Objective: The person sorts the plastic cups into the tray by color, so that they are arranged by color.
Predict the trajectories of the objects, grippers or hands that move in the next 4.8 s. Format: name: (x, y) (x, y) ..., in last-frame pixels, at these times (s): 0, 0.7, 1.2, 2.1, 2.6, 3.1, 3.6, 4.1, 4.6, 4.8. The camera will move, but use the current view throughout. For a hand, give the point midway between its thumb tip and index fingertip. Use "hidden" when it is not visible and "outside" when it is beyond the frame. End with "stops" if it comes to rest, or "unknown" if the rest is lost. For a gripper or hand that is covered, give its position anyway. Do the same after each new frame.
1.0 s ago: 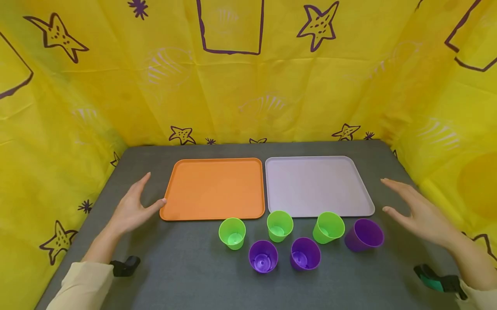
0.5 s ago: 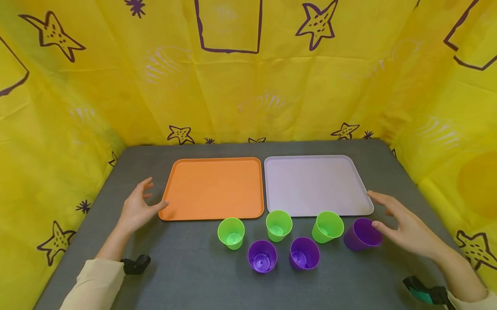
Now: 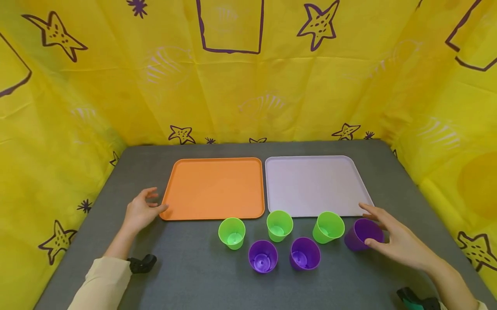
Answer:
purple plastic cup: (364, 235) (364, 235) (365, 234) (367, 200) (330, 179) (293, 169) (261, 165) (233, 164) (208, 168) (200, 171)
right hand: (362, 225) (361, 233) (361, 235) (363, 202) (325, 180) (286, 169) (253, 164) (225, 162) (198, 165) (191, 167)

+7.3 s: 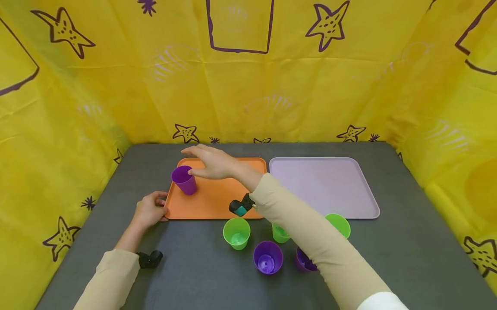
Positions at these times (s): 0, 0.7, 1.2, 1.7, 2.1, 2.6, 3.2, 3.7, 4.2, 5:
purple plastic cup: (268, 257) (268, 257) (268, 257) (268, 257) (268, 257) (267, 259) (268, 259) (264, 235) (247, 198) (226, 173)
right hand: (181, 163) (197, 190) (237, 224) (263, 253) (264, 261) (261, 266) (261, 263) (258, 236) (241, 197) (219, 168)

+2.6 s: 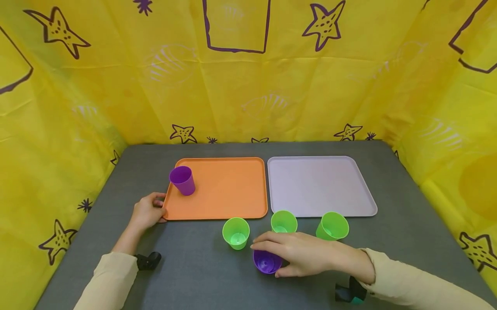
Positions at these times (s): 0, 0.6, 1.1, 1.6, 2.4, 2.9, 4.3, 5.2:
purple plastic cup: (267, 258) (268, 258) (264, 234) (247, 197) (225, 173) (216, 174) (214, 180) (214, 180)
right hand: (261, 265) (261, 263) (257, 235) (240, 197) (217, 168) (209, 169) (206, 175) (223, 166)

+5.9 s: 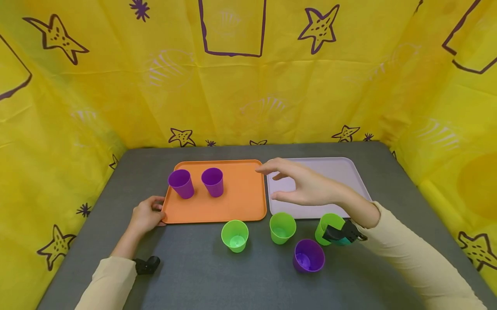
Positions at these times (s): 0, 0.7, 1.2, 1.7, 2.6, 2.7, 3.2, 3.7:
purple plastic cup: (308, 256) (308, 256) (308, 256) (308, 256) (308, 257) (309, 257) (306, 245) (296, 220)
right hand: (262, 186) (299, 223) (308, 246) (305, 257) (304, 261) (304, 260) (303, 247) (292, 222)

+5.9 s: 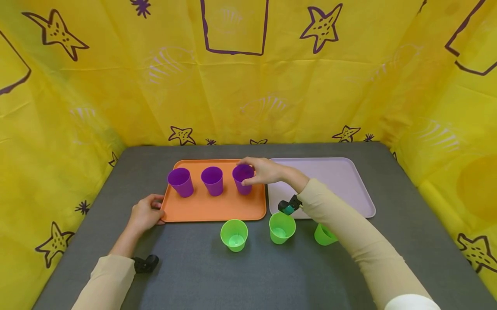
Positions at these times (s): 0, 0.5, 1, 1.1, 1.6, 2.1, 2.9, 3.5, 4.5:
right hand: (237, 175) (237, 176) (237, 176) (237, 174) (245, 165) (271, 151) (334, 155) (365, 169) (370, 196)

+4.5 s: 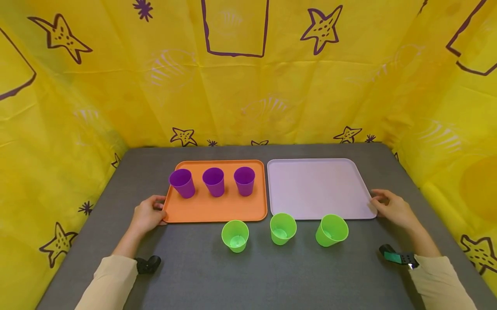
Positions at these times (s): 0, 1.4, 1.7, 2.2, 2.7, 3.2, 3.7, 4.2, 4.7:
green plastic cup: (235, 236) (235, 236) (235, 236) (235, 236) (235, 236) (235, 236) (234, 230) (242, 209) (259, 190)
left hand: (161, 208) (166, 203) (181, 207) (210, 217) (234, 234) (238, 236) (237, 231) (244, 209) (262, 190)

